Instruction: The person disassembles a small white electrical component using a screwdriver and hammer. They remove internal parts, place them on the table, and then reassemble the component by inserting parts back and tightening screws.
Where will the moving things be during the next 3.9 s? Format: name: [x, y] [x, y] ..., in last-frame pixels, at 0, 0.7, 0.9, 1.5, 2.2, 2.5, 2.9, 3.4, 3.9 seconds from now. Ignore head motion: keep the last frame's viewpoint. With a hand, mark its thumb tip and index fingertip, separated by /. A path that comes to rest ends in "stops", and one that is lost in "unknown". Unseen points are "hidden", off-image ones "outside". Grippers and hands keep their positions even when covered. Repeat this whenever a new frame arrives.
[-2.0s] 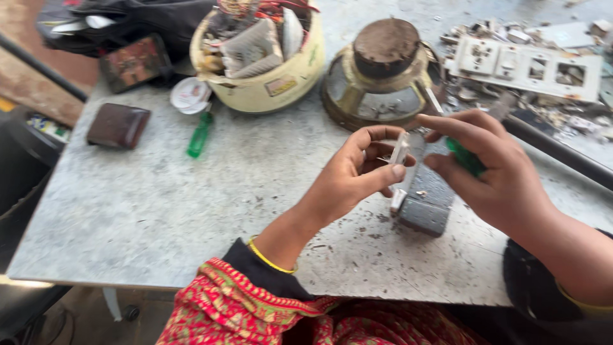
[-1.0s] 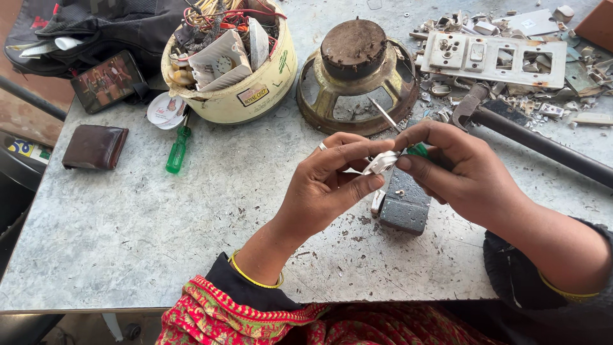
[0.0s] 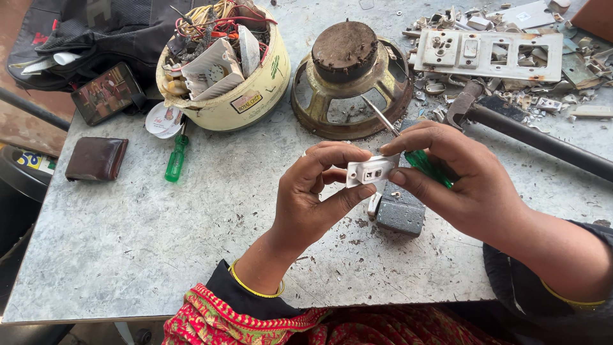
small white electrical switch: [372, 172] [381, 172] [380, 172] [385, 172] [380, 177] [381, 181] [381, 177] [376, 162] [378, 163]
green-handled screwdriver with yellow collar: [414, 155] [470, 114] [467, 126] [465, 122] [479, 95] [472, 105] [468, 117] [463, 134] [445, 144]
left hand: [370, 190]/[363, 156] [380, 188]/[373, 164] [374, 184]/[371, 163] [379, 187]/[376, 163] [364, 166]/[365, 176] [365, 167]/[367, 175] [362, 165]/[367, 167] [353, 158]/[358, 156] [360, 169]/[361, 153]
right hand: [396, 179]/[389, 153] [462, 123]/[460, 114] [453, 135]/[456, 124] [475, 122]/[441, 89] [474, 103]/[452, 109] [458, 119]/[439, 120] [441, 142]/[429, 134] [428, 147]/[426, 138] [416, 161]/[410, 142]

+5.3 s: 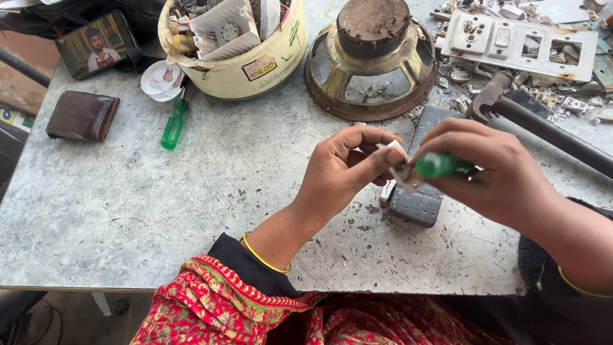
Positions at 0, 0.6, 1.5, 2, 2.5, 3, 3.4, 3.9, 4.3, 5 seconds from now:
small white electrical switch: [402, 167] [407, 156] [327, 42] [332, 37] [335, 35] [327, 30] [320, 8] [344, 4] outside [432, 134]
green-handled screwdriver with yellow collar: [443, 166] [456, 144] [482, 134] [481, 132] [481, 133] [479, 135] [480, 137] [480, 130] [478, 130] [493, 110]
left hand: [391, 155]/[397, 143] [397, 171]/[402, 136] [336, 53]/[324, 33] [341, 50]/[331, 30] [343, 51]/[333, 32] [331, 45]/[324, 31] [324, 21]/[318, 2] [346, 9]/outside outside [429, 159]/[439, 113]
right hand: [422, 182]/[418, 161] [429, 165]/[431, 147] [443, 148]/[451, 122] [444, 149]/[448, 123] [443, 148]/[447, 123] [443, 151]/[447, 126] [447, 150]/[450, 121] [443, 145]/[448, 118] [442, 144]/[447, 116] [465, 132]/[473, 122]

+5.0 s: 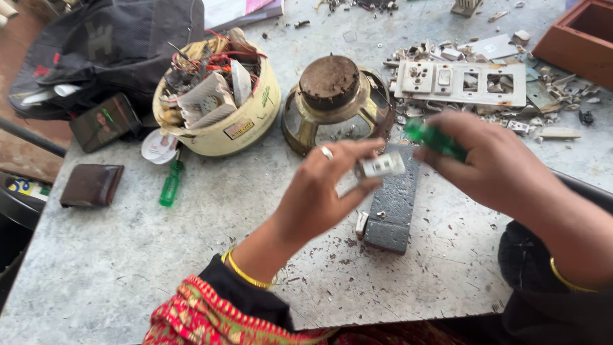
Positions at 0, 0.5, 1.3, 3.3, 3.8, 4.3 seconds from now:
small white electrical switch: [381, 166] [375, 189] [371, 176] hidden hidden hidden
green-handled screwdriver with yellow collar: [436, 139] [452, 183] [478, 180] stops
left hand: [383, 187]/[384, 148] [371, 196]/[376, 173] [360, 184]/[367, 169] [352, 184]/[351, 159] [357, 179]/[350, 143] [364, 183]/[361, 145]
right hand: [415, 160]/[424, 150] [437, 198]/[440, 175] [452, 149]/[474, 125] unknown

